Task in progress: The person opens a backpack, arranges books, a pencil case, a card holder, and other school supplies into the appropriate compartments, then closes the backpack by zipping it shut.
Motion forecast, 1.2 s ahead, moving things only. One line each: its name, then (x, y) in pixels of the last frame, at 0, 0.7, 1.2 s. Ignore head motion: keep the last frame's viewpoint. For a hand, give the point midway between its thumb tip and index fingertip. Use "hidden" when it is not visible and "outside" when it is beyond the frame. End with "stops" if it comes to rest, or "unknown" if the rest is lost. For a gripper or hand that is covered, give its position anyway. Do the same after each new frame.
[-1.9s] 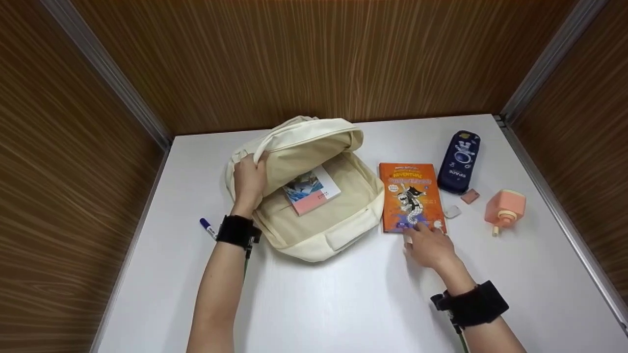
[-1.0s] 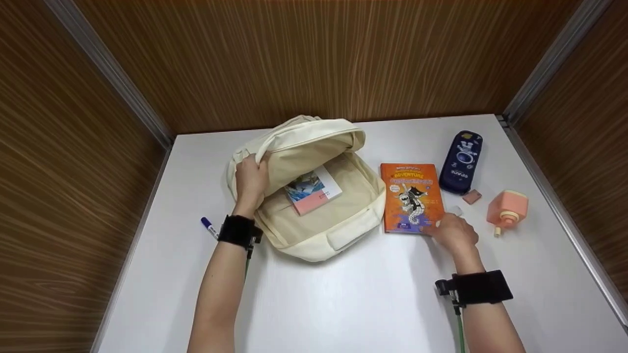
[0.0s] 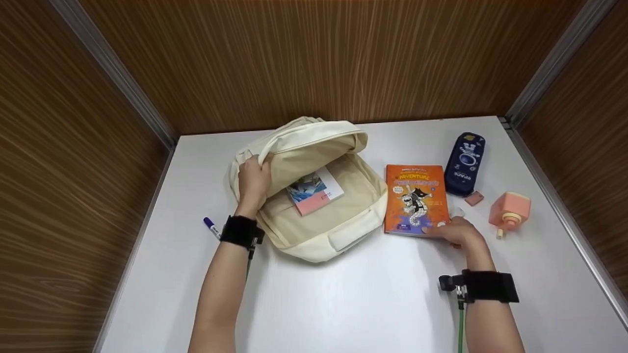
orange book: (416, 200) (423, 189) (428, 184)
right hand: (439, 227) (451, 195) (459, 187)

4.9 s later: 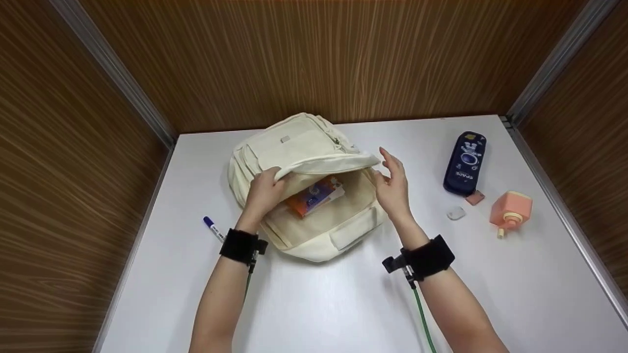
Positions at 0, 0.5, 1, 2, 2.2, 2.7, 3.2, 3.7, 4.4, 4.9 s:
cream backpack: (308, 184) (308, 185) (307, 185) (329, 184) (334, 184) (337, 183) stops
left hand: (292, 175) (315, 220) (313, 205) (324, 209) (324, 208) (326, 206) (327, 204) (284, 178) (280, 179) (282, 188)
right hand: (381, 159) (362, 182) (358, 188) (371, 212) (374, 215) (373, 213) (330, 196) (329, 196) unknown

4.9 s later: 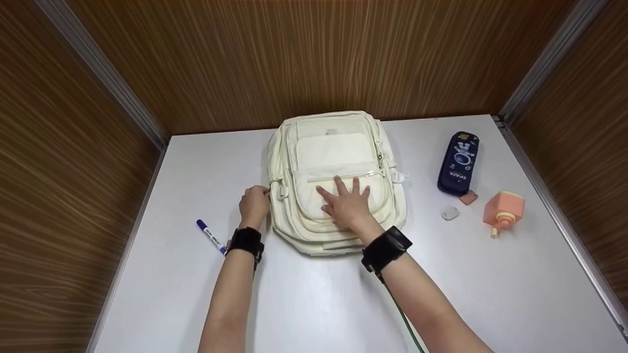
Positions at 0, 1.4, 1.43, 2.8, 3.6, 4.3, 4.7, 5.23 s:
left hand: (276, 190) (276, 219) (276, 220) (305, 238) (293, 241) (286, 212) stops

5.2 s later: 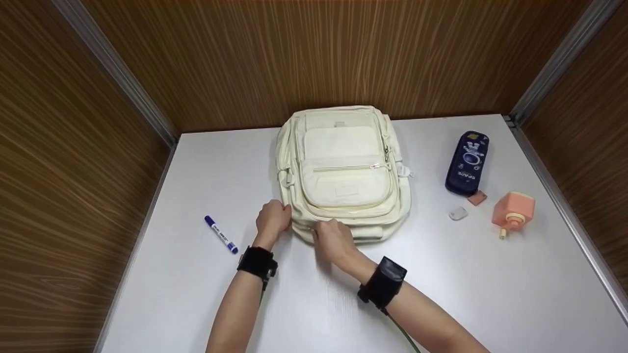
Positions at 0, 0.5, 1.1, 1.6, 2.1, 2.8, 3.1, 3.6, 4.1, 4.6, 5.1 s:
left hand: (292, 210) (293, 209) (287, 204) (286, 209) (287, 196) (366, 219) (367, 217) (365, 219) (363, 223) stops
right hand: (324, 231) (341, 233) (371, 232) (399, 226) (398, 226) (395, 226) (395, 225) (413, 221) (418, 207) (419, 190) (418, 177)

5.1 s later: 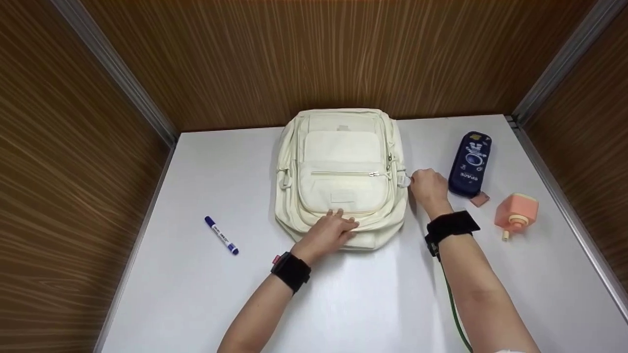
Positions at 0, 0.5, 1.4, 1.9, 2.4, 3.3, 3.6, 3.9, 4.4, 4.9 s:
left hand: (362, 228) (362, 228) (350, 208) (349, 208) (345, 203) stops
right hand: (420, 179) (418, 177) (397, 160) (403, 159) (398, 159) (404, 183) (403, 189) (405, 194) (404, 198) (407, 218)

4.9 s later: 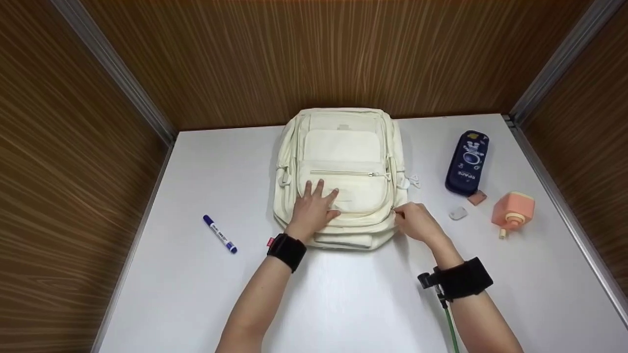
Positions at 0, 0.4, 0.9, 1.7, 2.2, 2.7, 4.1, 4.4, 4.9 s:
left hand: (345, 199) (345, 195) (345, 195) (345, 197) (355, 225) (351, 217) (320, 217) stops
right hand: (405, 217) (392, 225) (368, 227) (356, 227) (357, 228) (358, 220) (375, 217) (368, 221) (353, 222)

